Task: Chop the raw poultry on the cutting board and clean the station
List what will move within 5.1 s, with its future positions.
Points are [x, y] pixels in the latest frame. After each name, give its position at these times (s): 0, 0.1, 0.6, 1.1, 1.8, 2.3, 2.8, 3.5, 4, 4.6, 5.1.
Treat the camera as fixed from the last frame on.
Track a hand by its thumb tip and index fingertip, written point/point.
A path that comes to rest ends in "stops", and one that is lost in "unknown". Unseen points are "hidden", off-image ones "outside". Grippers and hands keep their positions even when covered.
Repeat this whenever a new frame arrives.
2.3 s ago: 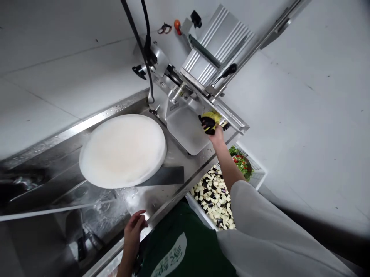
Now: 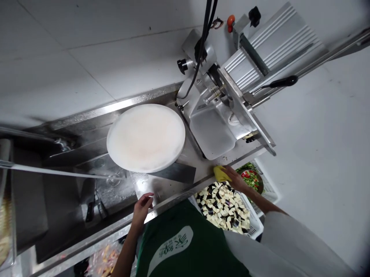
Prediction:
yellow and black cleaning cloth: [221, 174] [232, 158] [191, 157] [244, 146] [199, 185] [195, 191] [239, 157] [202, 174] [204, 172] [204, 178] [204, 178]
dark gray rectangular slab: [175, 172] [175, 172] [175, 172] [175, 172] [175, 172] [175, 172] [174, 171] [174, 172] [172, 175] [169, 179] [169, 179]
left hand: [154, 195]/[153, 193] [157, 192]/[156, 190] [157, 183]/[154, 180] [155, 198]/[152, 196] [134, 226]/[135, 220] [110, 240]/[113, 232] [180, 187]/[189, 169] [180, 182]/[191, 167] [176, 188]/[190, 174] [165, 192]/[170, 182] [114, 153]/[127, 148]
right hand: [225, 174]/[219, 166] [234, 166]/[233, 154] [195, 164]/[189, 154] [241, 148]/[247, 143] [197, 189]/[200, 179] [189, 193]/[198, 183] [234, 162]/[240, 155] [197, 184]/[197, 172] [201, 182]/[203, 170] [176, 187]/[183, 180] [177, 183]/[183, 178]

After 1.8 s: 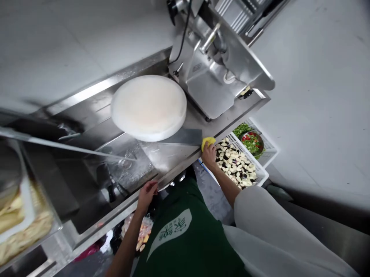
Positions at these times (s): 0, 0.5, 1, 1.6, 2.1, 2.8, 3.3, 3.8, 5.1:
yellow and black cleaning cloth: [208, 143] [205, 149] [239, 113] [209, 134] [210, 131] [211, 133] [211, 133] [211, 133] [208, 131]
dark gray rectangular slab: [182, 138] [182, 138] [181, 139] [182, 140] [180, 143] [179, 143] [179, 142] [218, 139] [220, 104]
left hand: [158, 184]/[157, 183] [140, 200]/[140, 197] [191, 150]/[195, 133] [190, 146]/[197, 132] [187, 152]/[197, 138] [179, 152]/[181, 144] [122, 123]/[132, 122] [122, 119]/[125, 119] unknown
right hand: [206, 150]/[207, 142] [200, 155]/[206, 146] [235, 120]/[240, 113] [205, 146]/[203, 136] [209, 142]/[208, 133] [187, 147]/[192, 143] [188, 143]/[192, 140] [230, 141]/[234, 143] [201, 142]/[204, 133]

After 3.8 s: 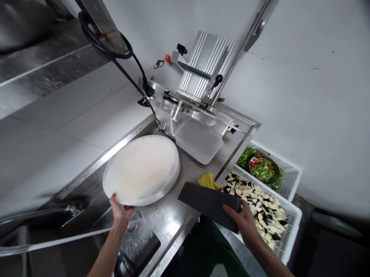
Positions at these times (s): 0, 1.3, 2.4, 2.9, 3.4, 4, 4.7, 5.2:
yellow and black cleaning cloth: [208, 182] [205, 179] [170, 159] [170, 159] [168, 157] [165, 152] [164, 188] [156, 205]
round white cutting board: [142, 170] hidden [134, 206] [106, 224] [107, 197] [117, 181] [123, 156] [124, 155]
dark gray rectangular slab: [210, 204] [209, 149] stops
right hand: [224, 205]/[232, 200] [201, 193]/[203, 180] [150, 168]/[153, 157] [154, 188]/[154, 178] [167, 162]/[167, 153] [171, 156]/[164, 154] [170, 195]/[164, 187] [164, 202]/[155, 198]

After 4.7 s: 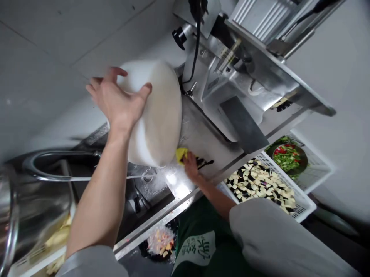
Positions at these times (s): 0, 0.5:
yellow and black cleaning cloth: [183, 156] [176, 169]
left hand: [152, 87]/[126, 76] [153, 118]/[123, 86]
right hand: [187, 163]/[183, 154] [183, 168]/[175, 163]

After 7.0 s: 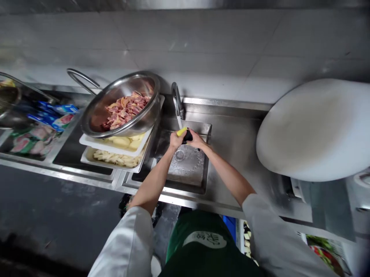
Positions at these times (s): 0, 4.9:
yellow and black cleaning cloth: [184, 134] [185, 152]
right hand: [187, 140]/[186, 132] [185, 149]/[186, 150]

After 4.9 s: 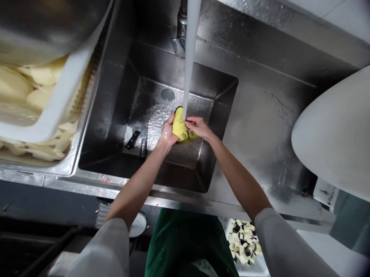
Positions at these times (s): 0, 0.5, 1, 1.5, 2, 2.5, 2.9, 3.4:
yellow and black cleaning cloth: [182, 127] [179, 131] [177, 134] [178, 133] [177, 135] [185, 138] stops
right hand: [183, 123]/[183, 124] [183, 120]/[185, 123] [175, 125]/[178, 129] [183, 123]/[187, 127] [182, 129]/[186, 133] [187, 124]/[186, 131] [184, 129]/[187, 135] [186, 129]/[190, 132]

